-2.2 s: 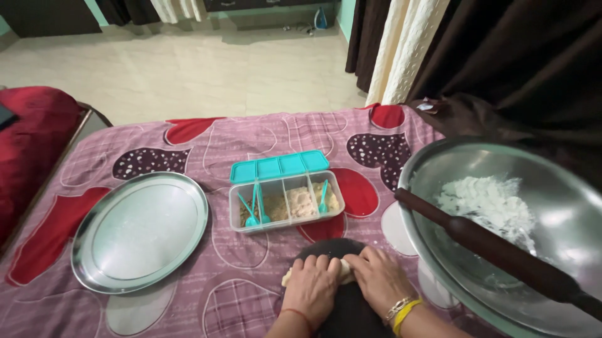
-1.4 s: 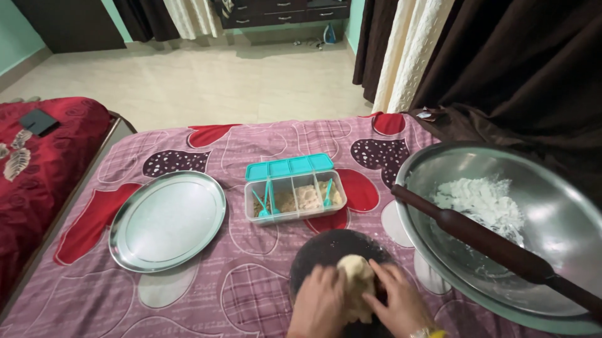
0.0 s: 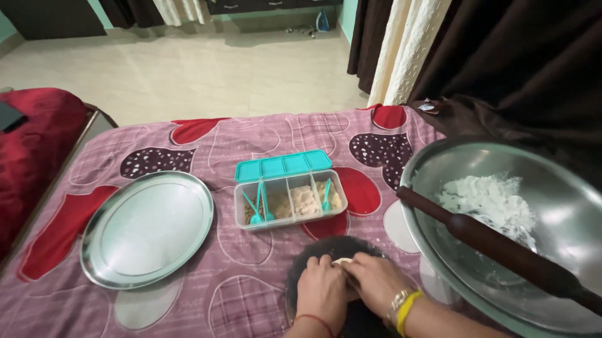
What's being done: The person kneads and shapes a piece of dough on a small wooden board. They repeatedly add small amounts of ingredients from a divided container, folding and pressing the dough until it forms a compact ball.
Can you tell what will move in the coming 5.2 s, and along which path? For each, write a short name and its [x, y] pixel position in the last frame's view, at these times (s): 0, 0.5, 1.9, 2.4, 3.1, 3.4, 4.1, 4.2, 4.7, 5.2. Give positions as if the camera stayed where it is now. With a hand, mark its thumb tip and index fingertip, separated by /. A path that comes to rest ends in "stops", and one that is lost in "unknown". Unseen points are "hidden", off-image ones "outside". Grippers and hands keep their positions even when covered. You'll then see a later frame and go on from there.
piece of pale dough: [345, 273] hidden [339, 265] [340, 255] [377, 316] [384, 324] [373, 298] [374, 321] [357, 311] [345, 288]
left hand: [341, 281]/[338, 275] [326, 257]/[326, 253] [336, 286]/[334, 277] [336, 267]/[334, 257] [372, 337]/[370, 294] [374, 335]/[369, 295] [370, 312]/[358, 276] [364, 319]/[361, 289] [347, 312]/[346, 286] [379, 318]/[370, 281]
right hand: [353, 278]/[342, 264] [342, 254]/[342, 252] [352, 279]/[342, 265] [349, 263]/[345, 253] [382, 331]/[376, 279] [392, 332]/[374, 290] [382, 304]/[368, 273] [384, 332]/[372, 290] [362, 295]/[358, 288] [392, 326]/[391, 297]

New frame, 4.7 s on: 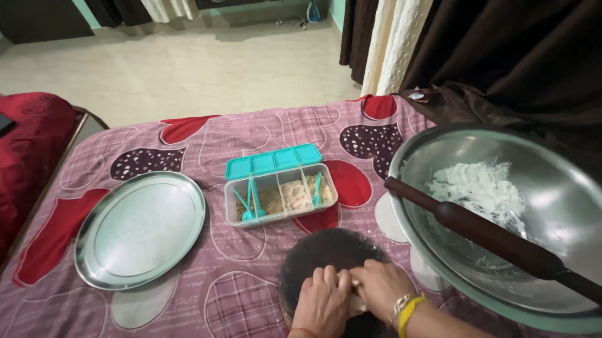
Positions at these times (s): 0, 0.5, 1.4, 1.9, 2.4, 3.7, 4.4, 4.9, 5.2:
piece of pale dough: [355, 298] [342, 275] [331, 297] [334, 297] [338, 296] [338, 243] [317, 299] [333, 293] [340, 290]
left hand: [345, 298]/[344, 274] [374, 302]/[365, 268] [386, 301]/[366, 289] [364, 273]/[358, 269] [358, 298]/[351, 281] [282, 271]/[285, 283] [297, 266]/[299, 292] [293, 255]/[295, 276] [292, 262]/[294, 286]
right hand: [359, 283]/[356, 276] [389, 311]/[387, 284] [429, 289]/[427, 263] unknown

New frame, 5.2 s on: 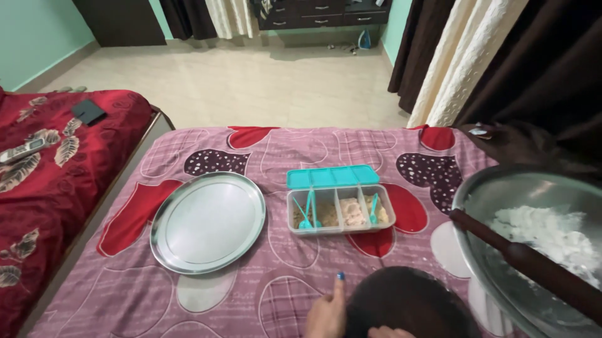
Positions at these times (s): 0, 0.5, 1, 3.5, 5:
piece of pale dough: [389, 315] [406, 311] [366, 284] hidden [408, 281]
left hand: [342, 277]/[338, 303] [357, 320]/[345, 300] unknown
right hand: outside [395, 318]/[396, 313] [355, 284]/[361, 278] [416, 297]/[424, 297] [391, 282]/[406, 274]

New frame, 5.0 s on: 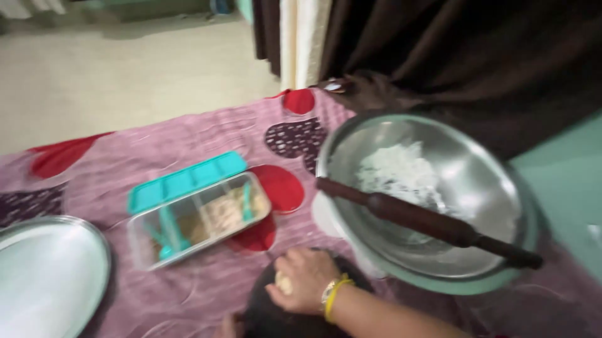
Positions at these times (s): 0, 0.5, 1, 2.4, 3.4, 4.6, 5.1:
piece of pale dough: [286, 283] [288, 320] [265, 282] [293, 336] outside [294, 328] [265, 288]
left hand: outside/[239, 320] outside/[231, 316] outside/[235, 320] outside/[234, 323] [243, 317]/[242, 318] [233, 293]/[241, 315] [235, 291]/[242, 311]
right hand: [268, 292]/[283, 274] outside/[269, 302] [246, 288]/[261, 273] outside/[275, 314] outside outside/[274, 318] [248, 293]/[263, 280]

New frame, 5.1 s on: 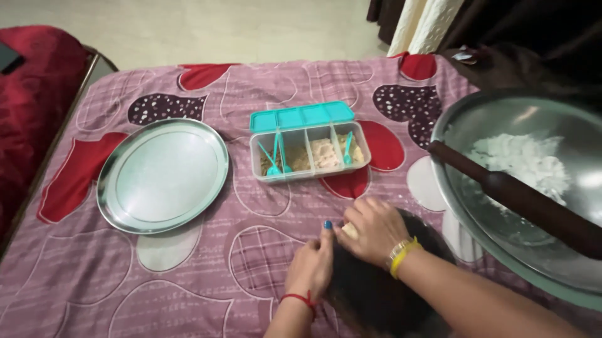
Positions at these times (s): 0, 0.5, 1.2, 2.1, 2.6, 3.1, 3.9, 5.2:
piece of pale dough: [354, 231] [390, 281] [397, 274] [368, 239] [369, 242] [369, 244] [374, 216] hidden
left hand: [327, 224]/[323, 245] [329, 234]/[319, 246] [332, 228]/[318, 243] [333, 226]/[316, 245] [335, 225]/[315, 239] [333, 229]/[317, 242] [305, 211]/[321, 246] [438, 242]/[417, 221]
right hand: [337, 230]/[353, 223] [374, 292]/[379, 260] [379, 258]/[392, 245] [348, 238]/[361, 226] [368, 288]/[374, 274] [350, 240]/[366, 244] [355, 212]/[366, 217] [362, 280]/[358, 267]

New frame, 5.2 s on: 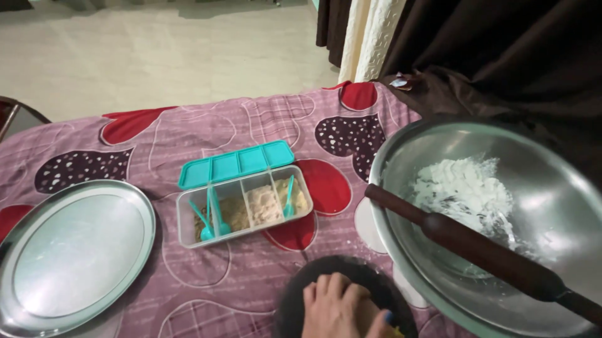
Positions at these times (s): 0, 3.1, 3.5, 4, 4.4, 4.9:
left hand: [385, 319]/[364, 294] [377, 331]/[350, 294] outside/[355, 331] [332, 304]/[320, 288] outside/[319, 320] outside/[322, 328]
right hand: outside/[320, 335] outside outside [311, 331]/[312, 314] outside outside/[333, 331]

